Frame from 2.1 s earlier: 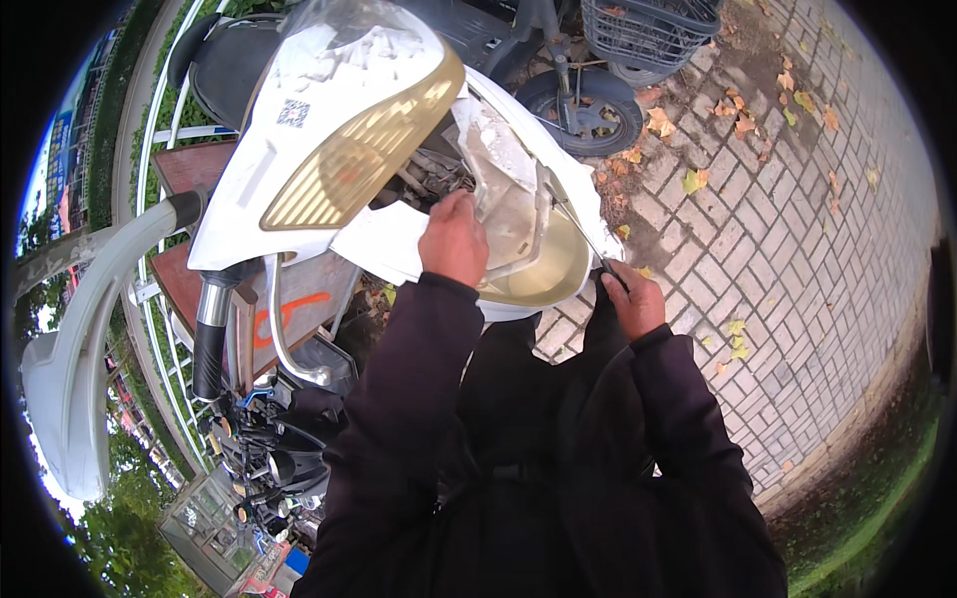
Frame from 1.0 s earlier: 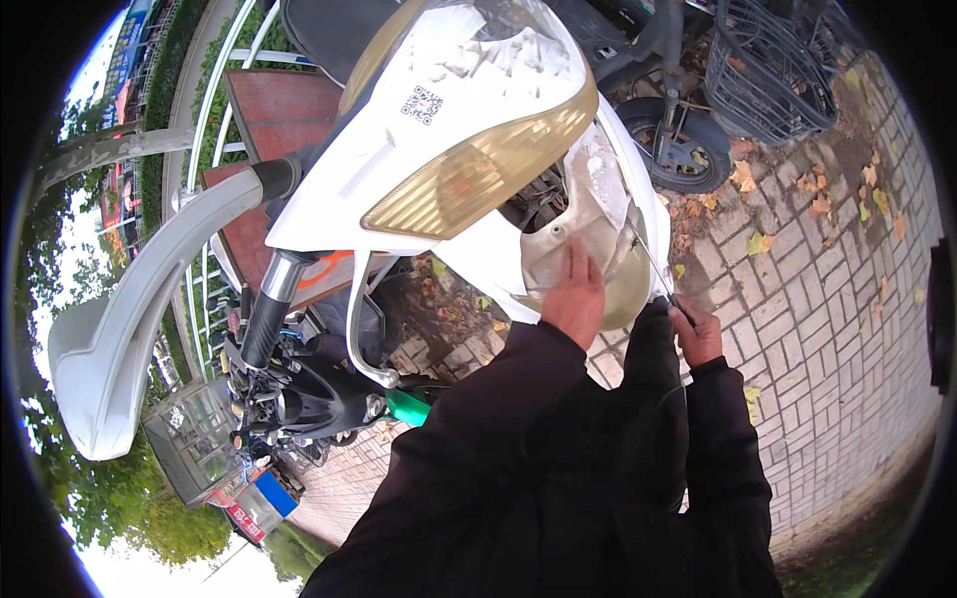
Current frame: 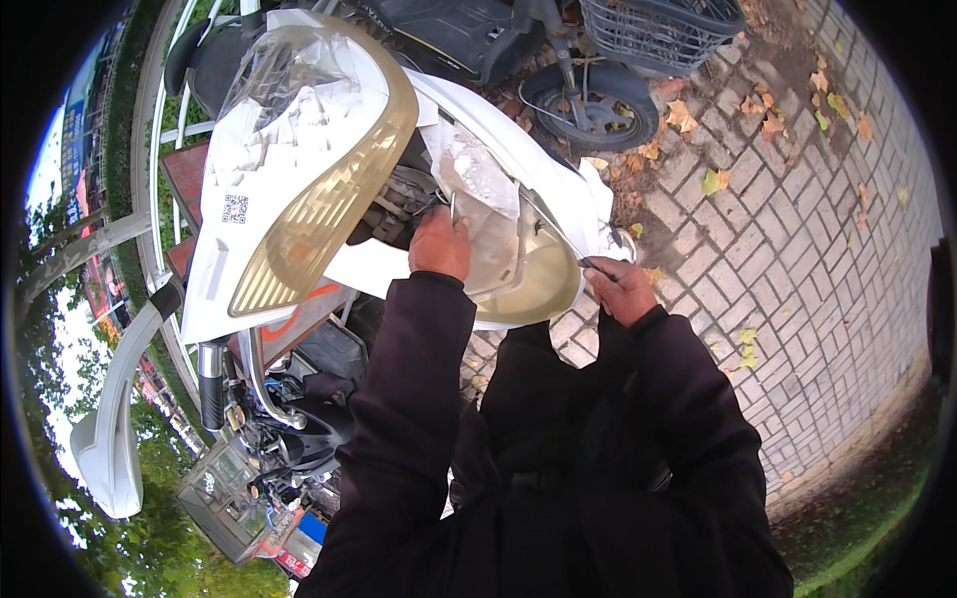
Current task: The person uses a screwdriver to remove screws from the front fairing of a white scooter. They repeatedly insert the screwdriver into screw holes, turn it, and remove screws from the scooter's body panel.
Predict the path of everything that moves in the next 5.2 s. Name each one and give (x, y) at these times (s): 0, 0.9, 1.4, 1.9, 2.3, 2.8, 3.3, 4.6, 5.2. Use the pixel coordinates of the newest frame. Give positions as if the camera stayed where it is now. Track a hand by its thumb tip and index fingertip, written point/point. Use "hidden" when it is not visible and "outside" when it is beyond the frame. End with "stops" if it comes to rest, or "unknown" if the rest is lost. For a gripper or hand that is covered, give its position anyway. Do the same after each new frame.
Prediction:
long screwdriver with black and red handle: (580, 260) (572, 215) (560, 240) (540, 210) (525, 188) (541, 183) (531, 187) (537, 215) (598, 281)
screwdriver with round green handle: (453, 211) (446, 218) (449, 220) hidden hidden hidden hidden (434, 352) (410, 323)
beige and white scooter front fairing panel: (487, 232) (482, 231) (487, 232) (491, 236) (490, 222) (500, 215) (493, 222) (476, 252) (463, 279)
left hand: (464, 221)/(447, 222) (462, 226)/(444, 228) (467, 228)/(447, 227) (465, 231)/(456, 223) (470, 219)/(459, 214) (479, 222)/(464, 218) (470, 221)/(457, 215) (412, 317)/(423, 309) (389, 299)/(415, 283)
right hand: (588, 279)/(586, 269) (582, 227)/(597, 228) (573, 252)/(595, 261) (531, 249)/(543, 252) (508, 221)/(527, 225) (521, 223)/(529, 227) (512, 220)/(525, 236) (511, 254)/(519, 266) (573, 283)/(563, 288)

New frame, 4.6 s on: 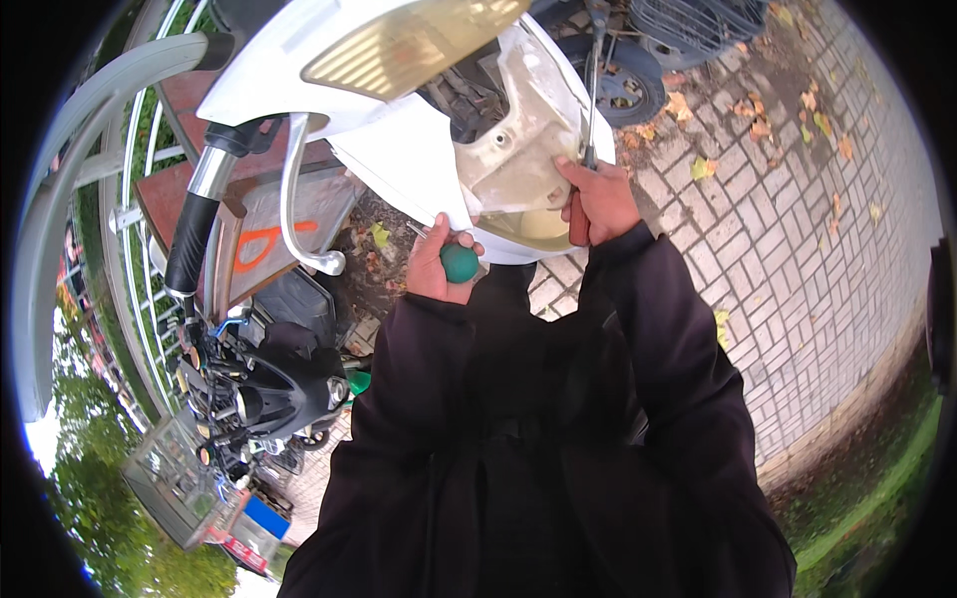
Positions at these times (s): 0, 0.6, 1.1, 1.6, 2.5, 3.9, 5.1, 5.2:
long screwdriver with black and red handle: (591, 127) (629, 207) (584, 354) (583, 337) (603, 119) (581, 94) (603, 101) (598, 102)
screwdriver with round green handle: (456, 262) (428, 231) (423, 225) (426, 228) (462, 252) (468, 250) (457, 217) (457, 218)
beige and white scooter front fairing panel: (523, 154) (501, 183) (471, 184) (470, 188) (521, 150) (521, 162) (552, 141) (549, 139)
left hand: (438, 217)/(450, 212) (415, 195)/(440, 188) (428, 197)/(448, 174) (419, 192)/(439, 184) (443, 212)/(451, 216) (451, 216)/(461, 215) (452, 183)/(459, 190) (451, 182)/(459, 188)
right hand: (561, 158)/(561, 176) (608, 204)/(593, 212) (566, 376)/(575, 362) (573, 371)/(580, 348) (580, 150)/(577, 158) (567, 133)/(578, 153) (601, 116)/(610, 125) (600, 119)/(609, 128)

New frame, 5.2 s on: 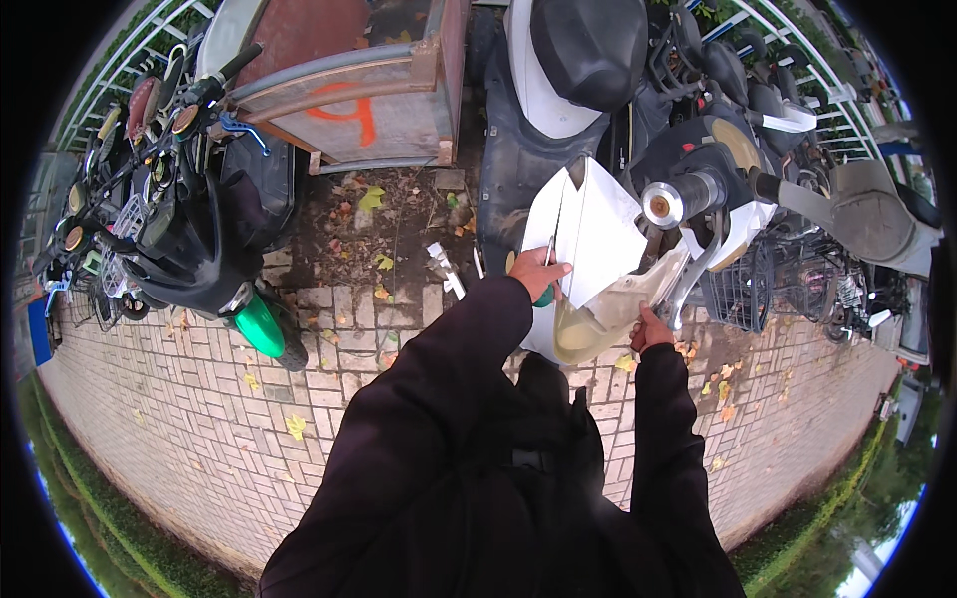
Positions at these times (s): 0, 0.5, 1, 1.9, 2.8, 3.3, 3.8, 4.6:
long screwdriver with black and red handle: (652, 296) (628, 327) (628, 244) (599, 246) (646, 375) (603, 391) (609, 375) (623, 347)
screwdriver with round green handle: (544, 287) (545, 286) (543, 288) (589, 350) (585, 353) (565, 339) (569, 329) (576, 334)
beige and white scooter front fairing panel: (625, 296) (626, 298) (615, 306) (614, 312) (615, 298) (611, 286) (623, 271) (627, 281)
left hand: (571, 267)/(564, 272) (572, 267)/(565, 272) (570, 266)/(561, 267) (604, 322)/(603, 328) (597, 321)/(594, 330) (589, 309)/(588, 312) (596, 294)/(596, 292) (607, 304)/(601, 295)
right hand: (645, 305)/(641, 312) (613, 343)/(618, 341) (614, 281)/(623, 271) (599, 278)/(613, 273) (635, 397)/(635, 390) (592, 431)/(599, 415) (590, 414)/(601, 397) (599, 379)/(610, 363)

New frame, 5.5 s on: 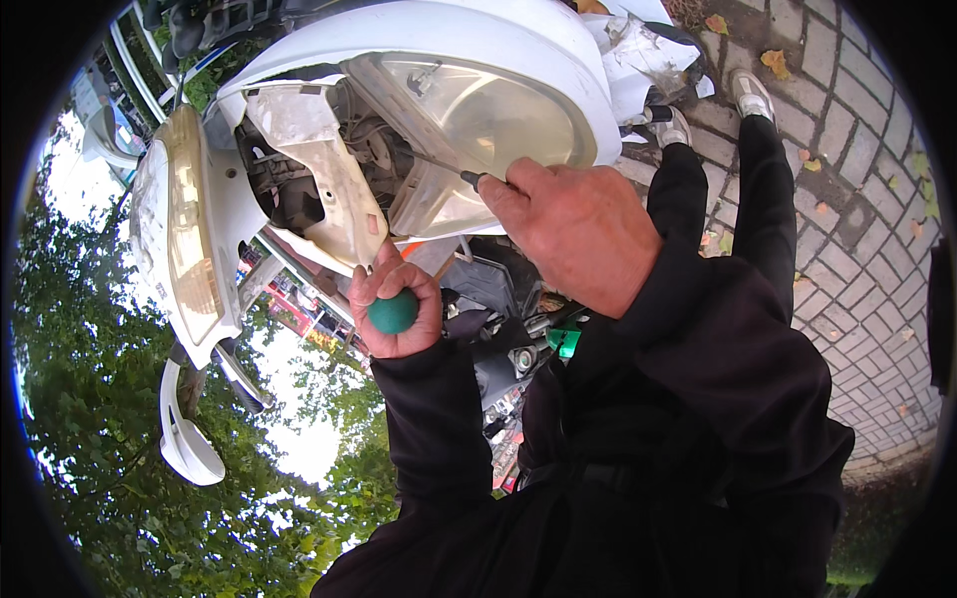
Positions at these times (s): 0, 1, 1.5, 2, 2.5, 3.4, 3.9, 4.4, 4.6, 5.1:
long screwdriver with black and red handle: (458, 172) (443, 183) (433, 187) (440, 173) (446, 170) (441, 181) (595, 102) (407, 50) (401, 55) (393, 55)
screwdriver with round green handle: (392, 309) (394, 313) (394, 315) (392, 317) (383, 326) (430, 291) (478, 264) (488, 269) (491, 273) hidden
beige and white scooter front fairing panel: (339, 191) (340, 190) (342, 187) (346, 190) (334, 194) (359, 177) (405, 148) (431, 166) (438, 169) (436, 176)
left hand: (350, 264)/(376, 221) (349, 271)/(377, 219) (352, 274)/(381, 225) (344, 273)/(376, 216) (334, 278)/(367, 233) (385, 256)/(407, 231) (439, 220)/(458, 212) (459, 228)/(476, 218) (468, 238)/(483, 215) (423, 239)/(443, 195)
right hand: (531, 224)/(499, 184) (501, 250)/(487, 211) (459, 262)/(455, 212) (493, 235)/(483, 195) (508, 226)/(483, 188) (497, 220)/(468, 186) (673, 224)/(675, 160) (439, 116)/(444, 112) (430, 134)/(431, 124) (422, 154)/(422, 136)

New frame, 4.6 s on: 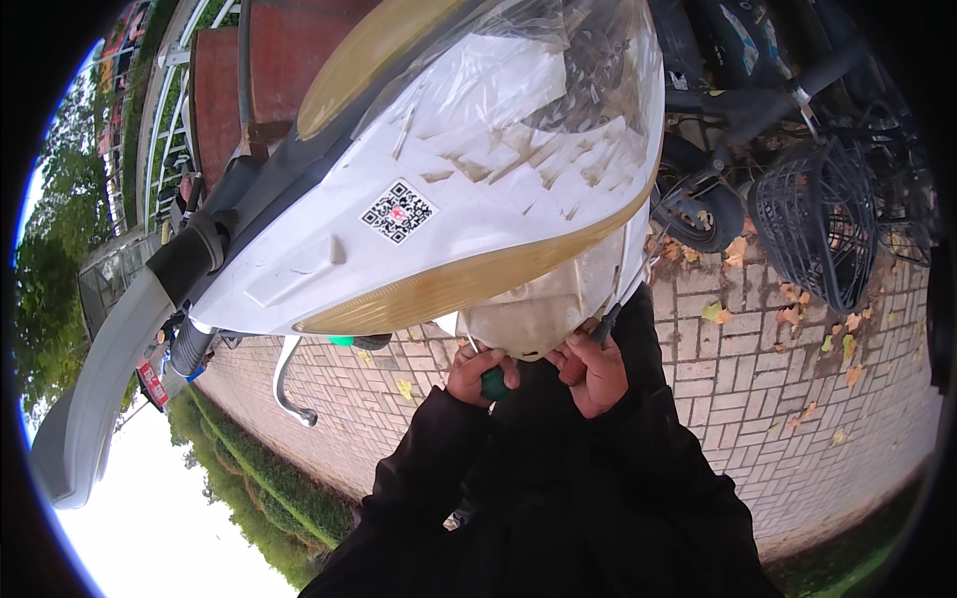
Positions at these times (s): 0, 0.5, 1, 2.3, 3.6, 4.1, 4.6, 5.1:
beige and white scooter front fairing panel: (531, 311) (530, 319) (526, 322) (534, 326) (534, 330) stops
left hand: (496, 350)/(509, 342) (447, 292)/(473, 267) (442, 289)/(468, 265) (447, 293)/(477, 270) (443, 312)/(445, 286) (451, 310)/(453, 284) stops
right hand: (574, 338)/(577, 330) (572, 355)/(576, 341) stops

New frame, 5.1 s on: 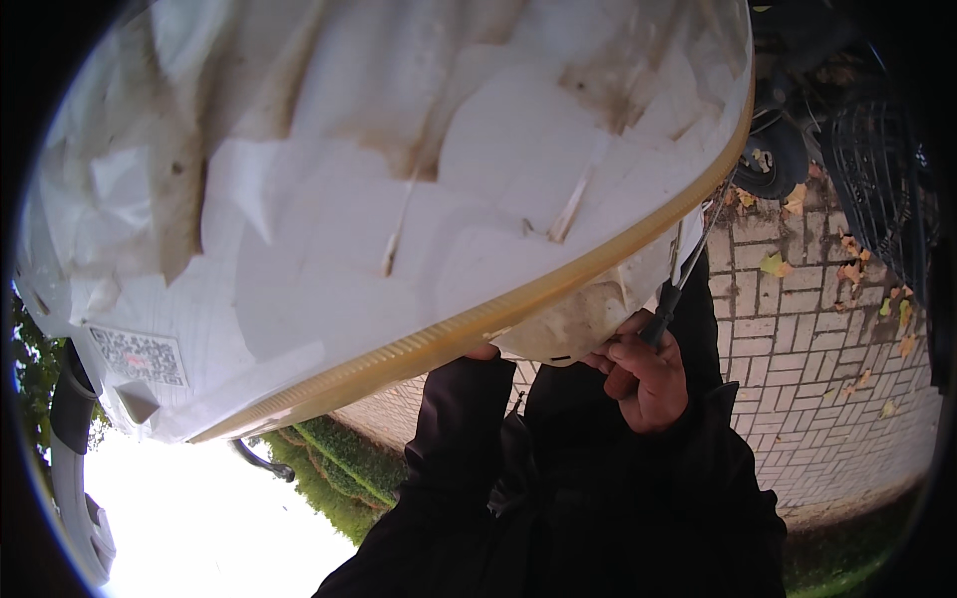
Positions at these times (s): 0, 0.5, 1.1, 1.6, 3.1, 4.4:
long screwdriver with black and red handle: (679, 281) (678, 281) (683, 281) (685, 284) (698, 280) (612, 377)
screwdriver with round green handle: hidden hidden hidden (510, 352) (535, 381) (491, 355)
beige and white scooter front fairing panel: (571, 320) (571, 321) (567, 310) (560, 291) (570, 284) (545, 254)
left hand: (469, 286)/(469, 253) (469, 284)/(470, 252) (472, 280)/(472, 247) (499, 312)/(499, 287) (552, 352)/(562, 345) (499, 314)/(536, 292)
right hand: (620, 349)/(620, 327) (619, 348)/(621, 324) (624, 350)/(625, 328) (625, 349)/(626, 329) (624, 324)/(630, 324) (596, 431)/(614, 409)

